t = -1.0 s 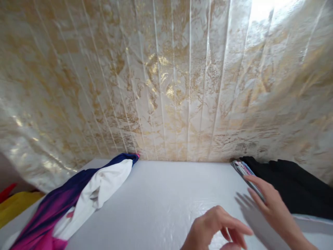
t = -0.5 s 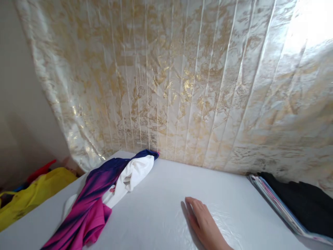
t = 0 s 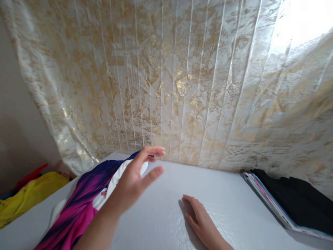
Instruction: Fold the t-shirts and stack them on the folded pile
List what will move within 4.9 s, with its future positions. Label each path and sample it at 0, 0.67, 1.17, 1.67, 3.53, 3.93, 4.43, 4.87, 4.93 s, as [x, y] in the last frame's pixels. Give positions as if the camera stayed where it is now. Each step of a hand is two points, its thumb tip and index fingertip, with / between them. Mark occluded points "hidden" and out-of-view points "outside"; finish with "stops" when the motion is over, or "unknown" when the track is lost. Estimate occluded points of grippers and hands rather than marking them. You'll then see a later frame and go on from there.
white t-shirt: [116, 182] hidden hidden [211, 219] [197, 192] [187, 216] [184, 214] [188, 219] [188, 219]
pink and navy t-shirt: [83, 201] [83, 201] [120, 183] [109, 184] [105, 192] stops
right hand: [190, 216]/[183, 199] [188, 208]/[185, 193] unknown

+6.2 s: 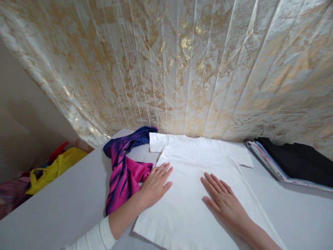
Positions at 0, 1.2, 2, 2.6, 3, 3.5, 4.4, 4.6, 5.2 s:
left hand: [172, 182]/[173, 169] [183, 181]/[188, 171] [186, 148]/[186, 145] [186, 139]/[184, 139] [189, 144]/[188, 139] [184, 142]/[182, 137] [184, 142]/[182, 137] [185, 142]/[183, 137] [174, 196]/[177, 176]
right hand: [205, 196]/[201, 178] [210, 162]/[209, 153] [199, 159]/[195, 151] [202, 147]/[202, 142] [198, 145]/[197, 140] [204, 154]/[202, 146] [221, 167]/[221, 156] [221, 168]/[221, 157] [217, 225]/[210, 195]

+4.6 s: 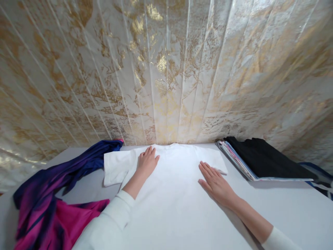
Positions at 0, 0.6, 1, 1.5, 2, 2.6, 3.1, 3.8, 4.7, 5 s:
white t-shirt: [176, 193] [176, 193] [176, 193] [176, 193] [176, 192] [177, 190] [179, 187] [183, 183] [182, 185] [181, 186]
left hand: [158, 156]/[156, 149] outside/[145, 222] outside/[141, 226] [114, 247]/[121, 218] [110, 170]/[107, 168] [115, 157]/[119, 157] unknown
right hand: [199, 181]/[198, 166] outside/[190, 240] outside/[216, 231] [154, 242]/[150, 206] [119, 205]/[127, 180] [131, 189]/[130, 175] [165, 195]/[152, 192] [161, 173]/[162, 164] [168, 157]/[168, 152] [168, 159]/[166, 152]

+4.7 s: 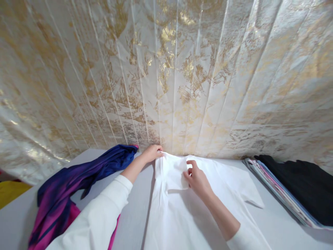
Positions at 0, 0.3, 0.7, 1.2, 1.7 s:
left hand: [165, 155]/[165, 151] [168, 157]/[168, 152] [164, 158]/[167, 153] [172, 179]/[168, 168] [169, 170]/[167, 159]
right hand: [186, 171]/[186, 165] [187, 173]/[184, 164] [187, 173]/[183, 174] stops

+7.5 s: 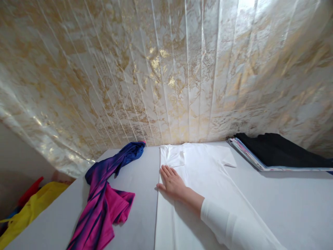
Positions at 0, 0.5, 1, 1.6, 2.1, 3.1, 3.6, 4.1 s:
white t-shirt: [197, 191] [197, 191] [194, 179] [185, 179] [187, 177] [189, 179] [187, 180] [184, 182]
right hand: [157, 186]/[160, 170] [228, 173]/[227, 168] [222, 151]/[223, 143] [187, 152]/[182, 149] [212, 195]/[205, 183] unknown

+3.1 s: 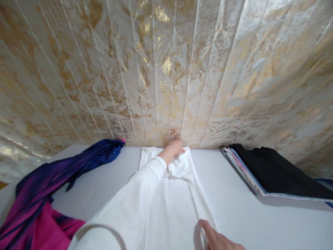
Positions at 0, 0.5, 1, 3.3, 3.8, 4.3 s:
white t-shirt: [172, 196] [169, 202] [165, 210] [167, 229] [168, 233] [167, 234]

